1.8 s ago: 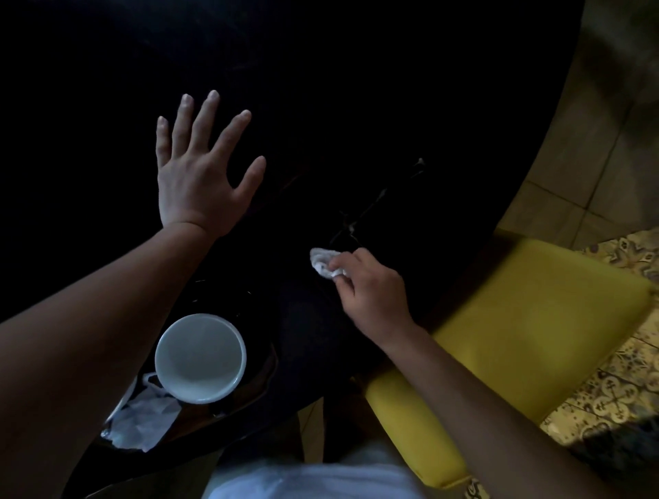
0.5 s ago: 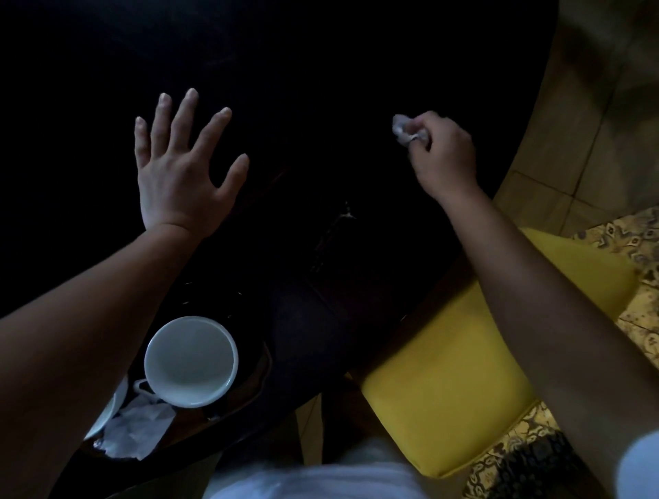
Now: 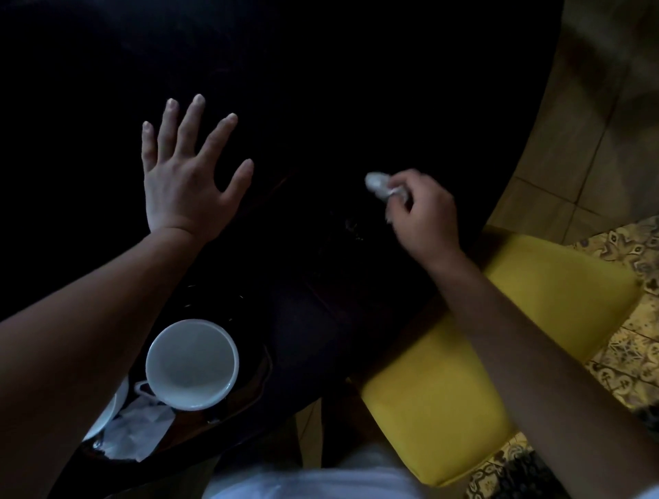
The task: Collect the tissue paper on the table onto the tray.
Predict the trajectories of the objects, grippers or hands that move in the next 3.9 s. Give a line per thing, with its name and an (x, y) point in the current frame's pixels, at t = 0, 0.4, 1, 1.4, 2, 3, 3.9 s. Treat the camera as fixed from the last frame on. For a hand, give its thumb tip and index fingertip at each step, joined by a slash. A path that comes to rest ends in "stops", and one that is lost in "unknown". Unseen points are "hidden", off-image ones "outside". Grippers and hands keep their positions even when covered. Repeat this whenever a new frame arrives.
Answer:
crumpled white tissue: (384, 188) (346, 218) (320, 223) (396, 159) (349, 258) (295, 293) (330, 249)
right hand: (396, 194)/(390, 186) (357, 225)/(355, 217) (334, 229)/(328, 221) (408, 161)/(401, 157) (362, 259)/(355, 253) (308, 297)/(305, 293) (345, 257)/(339, 250)

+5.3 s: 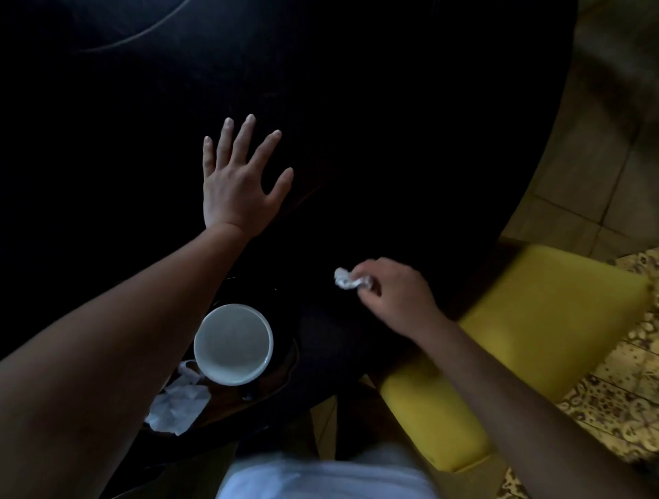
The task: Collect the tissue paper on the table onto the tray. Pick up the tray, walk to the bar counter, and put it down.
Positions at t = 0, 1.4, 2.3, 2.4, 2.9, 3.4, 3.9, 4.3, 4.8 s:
crumpled white tissue: (350, 280) (208, 339) (224, 382) (227, 382) (222, 386) (217, 394) stops
wooden tray with bowl, cup, saucer and paper scraps: (211, 383) (211, 383) (211, 383) (211, 383) (211, 383) (211, 383) (211, 383) (211, 383) (200, 365)
left hand: (287, 170)/(271, 132) (100, 389)/(51, 374) (96, 388)/(47, 375) (96, 388)/(47, 375) (97, 388)/(49, 374) (97, 388)/(50, 374) (88, 394)/(56, 374) (89, 422)/(72, 397) (121, 409)/(103, 365)
right hand: (363, 289)/(353, 279) (171, 393)/(173, 380) (203, 420)/(203, 414) (206, 419)/(206, 414) (207, 408)/(198, 405) (204, 429)/(189, 413) (310, 370)/(310, 345) (304, 367)/(310, 323) (296, 368)/(295, 325)

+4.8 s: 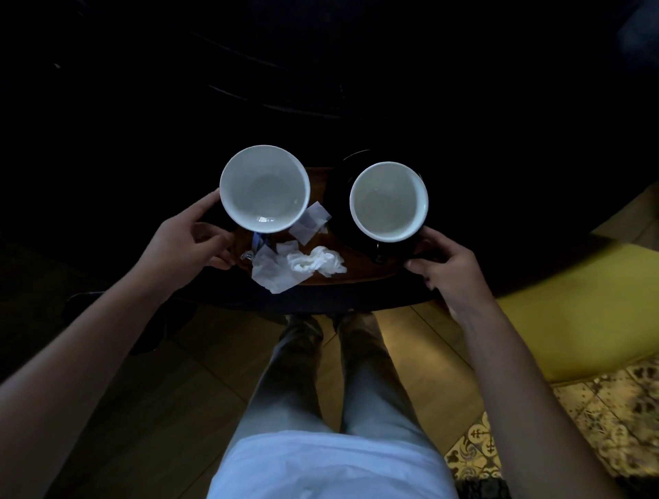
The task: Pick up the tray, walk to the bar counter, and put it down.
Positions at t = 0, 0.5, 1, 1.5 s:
crumpled white tissue: (318, 261) (318, 257) (315, 252) (345, 222)
wooden tray with bowl, cup, saucer and paper scraps: (320, 226) (320, 225) (318, 217) (342, 175)
left hand: (227, 240)/(221, 191) (238, 231)/(239, 192) (230, 225)/(230, 183) (208, 209)/(217, 123)
right hand: (408, 262)/(416, 225) (395, 251)/(405, 213) (393, 251)/(402, 208) (454, 228)/(458, 160)

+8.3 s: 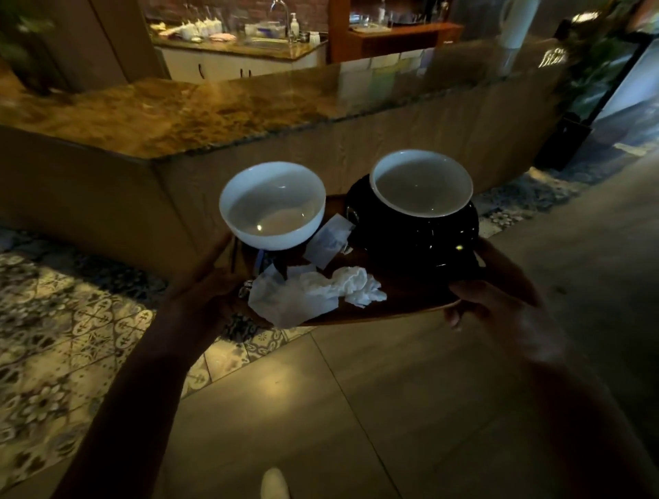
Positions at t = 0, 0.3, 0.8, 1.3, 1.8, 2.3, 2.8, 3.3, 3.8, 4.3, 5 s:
crumpled white tissue: (350, 286) (277, 226) (277, 157) (243, 119) (189, 87) (196, 86) (190, 87) (195, 105) (195, 109) (196, 115) (197, 116)
wooden tray with bowl, cup, saucer and paper scraps: (345, 262) (277, 205) (276, 142) (241, 106) (187, 76) (193, 77) (188, 79) (192, 98) (192, 101) (194, 107) (196, 108)
left hand: (238, 287)/(247, 240) (192, 211)/(198, 170) (209, 143)/(211, 129) (182, 106)/(184, 101) (134, 66)/(144, 60) (157, 77)/(155, 66) (152, 83)/(155, 72) (161, 99)/(164, 94) (159, 89)/(167, 98) (164, 111)/(169, 102) (163, 112)/(164, 102)
right hand: (448, 281)/(439, 236) (354, 226)/(363, 195) (329, 148)/(337, 134) (290, 114)/(290, 92) (235, 92)/(240, 74) (231, 86)/(233, 67) (217, 84)/(221, 72) (219, 101)/(225, 93) (220, 110)/(227, 105) stops

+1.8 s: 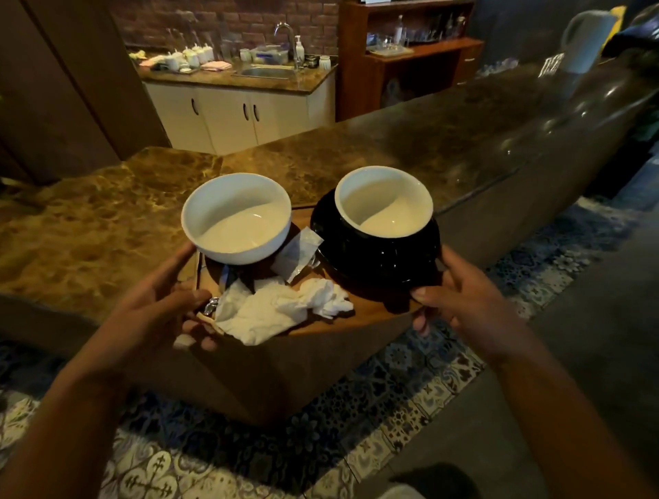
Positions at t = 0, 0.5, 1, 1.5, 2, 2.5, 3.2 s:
crumpled white tissue: (321, 298) (275, 223) (241, 197) (242, 213) (240, 215) (240, 222) (241, 224)
wooden tray with bowl, cup, saucer and paper scraps: (314, 273) (268, 206) (237, 184) (237, 201) (234, 204) (236, 210) (238, 211)
left hand: (212, 307)/(208, 239) (207, 218)/(195, 189) (178, 197)/(180, 174) (188, 212)/(188, 195) (188, 200)/(192, 198) (191, 222)/(195, 203) (189, 225)/(186, 203)
right hand: (412, 290)/(409, 240) (335, 216)/(333, 179) (288, 192)/(289, 168) (281, 206)/(284, 188) (278, 213)/(282, 199) (275, 215)/(280, 198) (277, 218)/(286, 201)

